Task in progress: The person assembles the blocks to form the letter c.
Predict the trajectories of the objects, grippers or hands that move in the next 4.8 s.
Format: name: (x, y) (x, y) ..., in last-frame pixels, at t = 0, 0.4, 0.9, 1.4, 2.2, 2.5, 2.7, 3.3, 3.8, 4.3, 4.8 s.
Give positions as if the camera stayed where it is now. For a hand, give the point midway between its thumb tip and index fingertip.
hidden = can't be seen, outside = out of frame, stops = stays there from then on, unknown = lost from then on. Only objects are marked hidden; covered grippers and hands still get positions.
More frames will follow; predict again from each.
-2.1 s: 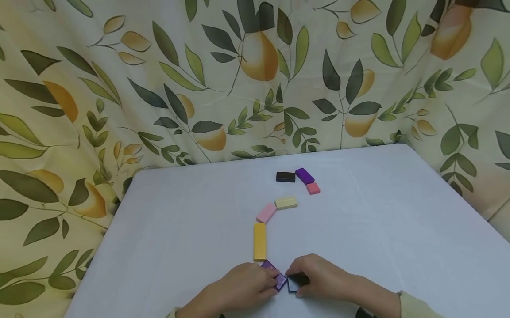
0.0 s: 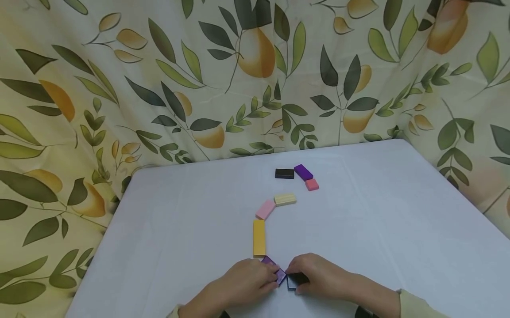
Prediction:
bright purple block: (303, 172) (303, 172) (303, 172) (303, 172) (303, 171) (301, 170) (301, 171) (314, 173) (324, 182) (325, 194) (313, 200)
left hand: (287, 284) (289, 280) (293, 276) (289, 217) (297, 202) stops
right hand: (298, 283) (299, 282) (298, 278) (301, 212) (312, 173) (308, 174) (309, 174) (323, 175) (334, 187) (334, 197) (322, 204)

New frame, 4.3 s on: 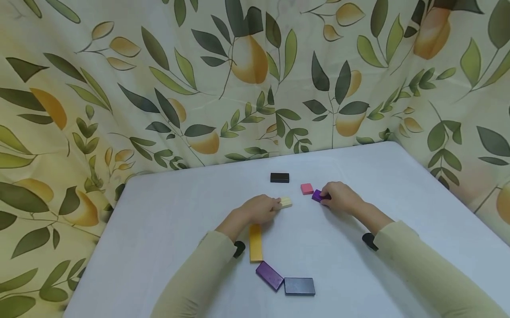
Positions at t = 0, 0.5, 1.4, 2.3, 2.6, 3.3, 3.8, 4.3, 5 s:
bright purple block: (320, 196) (308, 202) (300, 201) stops
left hand: (289, 208) (290, 209) (289, 208) (289, 207) (290, 207) (288, 208) (286, 207) (280, 227) (306, 281)
right hand: (329, 199) (317, 206) (310, 204) (308, 203) (308, 203) (306, 202) (307, 189) (317, 176) (295, 173)

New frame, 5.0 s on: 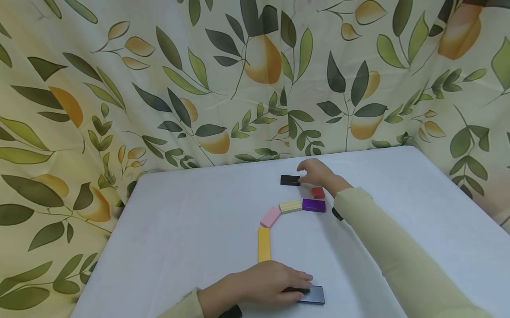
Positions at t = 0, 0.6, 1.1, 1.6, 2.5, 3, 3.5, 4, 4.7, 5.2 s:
black block: (290, 180) (288, 179) (289, 180) (316, 178) (350, 201) (351, 219) (346, 236) (346, 249) (342, 264) (340, 276)
right hand: (307, 176) (296, 180) (301, 180) (327, 180) (360, 204) (360, 222) (354, 239) (354, 252) (352, 267) (350, 279)

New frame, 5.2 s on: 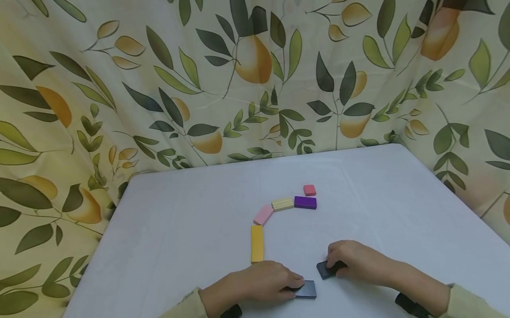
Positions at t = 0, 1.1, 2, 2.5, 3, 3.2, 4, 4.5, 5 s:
black block: (330, 269) (326, 275) (324, 281) (324, 283) (326, 285) (326, 285) (327, 285) (332, 281) (332, 281)
right hand: (340, 272) (328, 279) (325, 286) (325, 288) (327, 290) (327, 290) (328, 288) (322, 229) (326, 192)

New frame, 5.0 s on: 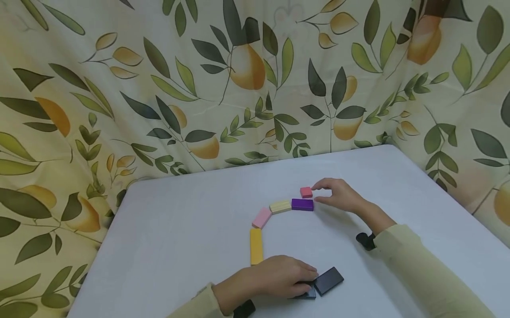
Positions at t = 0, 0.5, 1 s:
left hand: (324, 283) (332, 290) (336, 294)
right hand: (322, 193) (316, 189) (310, 193)

